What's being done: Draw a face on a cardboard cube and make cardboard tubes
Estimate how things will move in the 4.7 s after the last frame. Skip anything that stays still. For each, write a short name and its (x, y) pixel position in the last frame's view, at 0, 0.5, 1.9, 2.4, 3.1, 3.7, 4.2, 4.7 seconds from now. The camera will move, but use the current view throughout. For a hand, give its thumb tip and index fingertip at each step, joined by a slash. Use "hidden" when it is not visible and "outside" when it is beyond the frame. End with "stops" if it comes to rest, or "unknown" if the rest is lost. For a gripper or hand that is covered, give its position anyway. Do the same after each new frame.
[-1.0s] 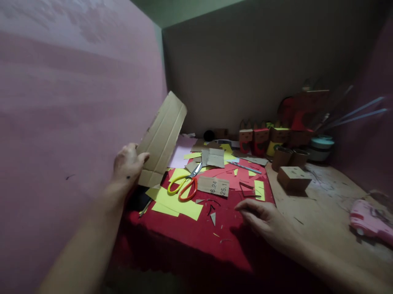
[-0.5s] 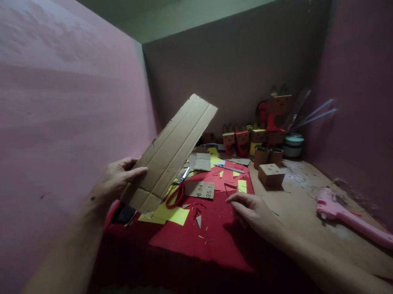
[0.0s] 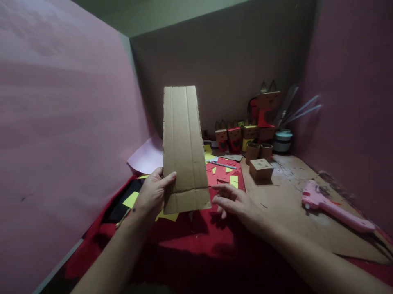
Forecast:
long cardboard strip: (184, 149) (205, 158) (152, 137) (153, 137) (155, 139) (177, 149) (178, 149) (182, 147)
small corrugated cardboard square: (184, 160) (184, 160) (184, 160) (184, 158) (194, 131) (183, 168) (185, 166) (187, 168)
left hand: (180, 173)/(175, 167) (205, 175)/(201, 166) (159, 159)/(154, 159) (159, 159)/(155, 159) (162, 159)/(158, 157) (179, 157)/(177, 157) (184, 162)/(180, 157) (187, 164)/(183, 157)
right hand: (214, 199)/(211, 190) (218, 204)/(215, 197) (203, 161)/(203, 154) (193, 165)/(192, 166) (208, 134)/(204, 129) (204, 176)/(197, 172) (204, 169)/(204, 163) (199, 175)/(196, 170)

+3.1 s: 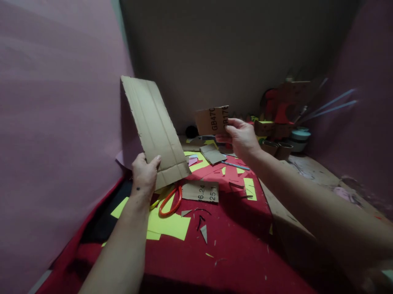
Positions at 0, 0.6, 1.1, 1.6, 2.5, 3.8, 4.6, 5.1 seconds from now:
long cardboard strip: (154, 131) (184, 145) (186, 144) (192, 143) (194, 139) (258, 115) (280, 127) (236, 157)
small corrugated cardboard square: (212, 122) (204, 174) (205, 172) (210, 175) (213, 177) (273, 192) (318, 199) (320, 232)
red and yellow handled scissors: (170, 198) (170, 198) hidden hidden hidden (174, 187) (196, 191) (215, 163)
left hand: (162, 156)/(157, 154) (188, 156)/(183, 155) (194, 162)/(187, 155) (198, 164)/(191, 155) (202, 168)/(192, 155) (165, 202)/(171, 191) (204, 197)/(197, 182) (226, 157)/(214, 155)
right hand: (223, 127)/(218, 121) (219, 180)/(209, 174) (220, 171)/(218, 164) (215, 180)/(209, 173) (218, 183)/(212, 174) (255, 177)/(252, 166) (275, 182)/(270, 176) (270, 207)/(254, 189)

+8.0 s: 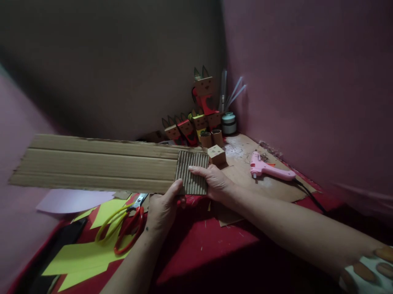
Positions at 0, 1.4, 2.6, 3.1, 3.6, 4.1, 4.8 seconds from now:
long cardboard strip: (111, 165) (117, 167) (114, 167) (121, 167) (125, 168) stops
left hand: (184, 181)/(181, 196) (189, 184)/(188, 191) (187, 183)/(187, 193) (188, 183)/(186, 195) (188, 184)/(187, 191) stops

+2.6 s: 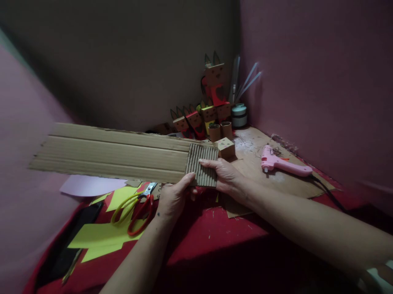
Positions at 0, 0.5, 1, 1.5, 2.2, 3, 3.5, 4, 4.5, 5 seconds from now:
long cardboard strip: (126, 154) (132, 154) (135, 156) (137, 156) (135, 154) (134, 155) (134, 157) (134, 156) (141, 157) (143, 157)

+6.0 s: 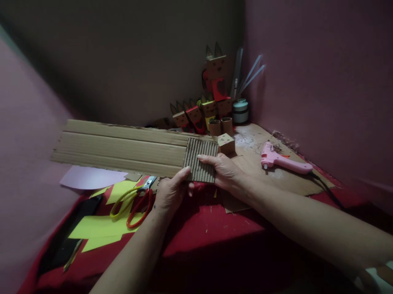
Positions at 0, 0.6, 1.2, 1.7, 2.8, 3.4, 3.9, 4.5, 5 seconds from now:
long cardboard strip: (135, 150) (140, 148) (142, 136) (142, 120) (140, 126) (143, 125) (132, 120) (132, 122) (128, 121)
small corrugated cardboard square: (200, 160) (202, 158) (205, 153) (210, 147) stops
red and yellow handled scissors: (137, 200) (140, 194) (124, 195) (153, 206) (177, 190) (180, 187) (182, 182) (183, 178) (185, 179)
left hand: (194, 169)/(192, 176) (143, 197)/(141, 196) (121, 205)/(124, 197) (160, 212)/(168, 194) (167, 204)/(177, 192) (178, 196)/(185, 190) (177, 190)/(180, 192) (183, 185)/(187, 191) (180, 185)/(181, 185)
right hand: (197, 158)/(198, 153) (199, 156)/(201, 150) (204, 151)/(204, 146) (209, 145)/(211, 139) (206, 148)/(207, 144) (208, 148)/(208, 144) stops

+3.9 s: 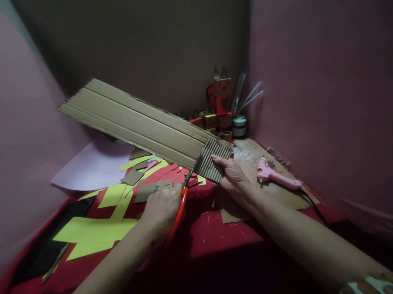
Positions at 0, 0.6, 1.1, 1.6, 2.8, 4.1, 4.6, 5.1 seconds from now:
long cardboard strip: (144, 127) (145, 128) (141, 127) (148, 132) (159, 125) (200, 159) (219, 162) (234, 146)
small corrugated cardboard square: (213, 160) (213, 160) (213, 161) (213, 161) (212, 160) (178, 220) (162, 216) (144, 164)
red and yellow handled scissors: (184, 189) (186, 185) (186, 186) (188, 184) (158, 196) (144, 180) (146, 177) (123, 151)
left hand: (178, 198)/(180, 200) (185, 193)/(187, 199) (181, 192)/(181, 193) (186, 191)/(187, 193) (178, 190)/(177, 190) (167, 199)/(170, 190) (162, 193)/(163, 184) (135, 152)/(129, 153)
right hand: (211, 158)/(212, 153) (212, 158)/(213, 152) (211, 158)/(212, 152) (211, 158)/(214, 152) (210, 156)/(212, 152) (215, 166)/(208, 167) (207, 192)/(215, 199) (214, 168)/(221, 173)

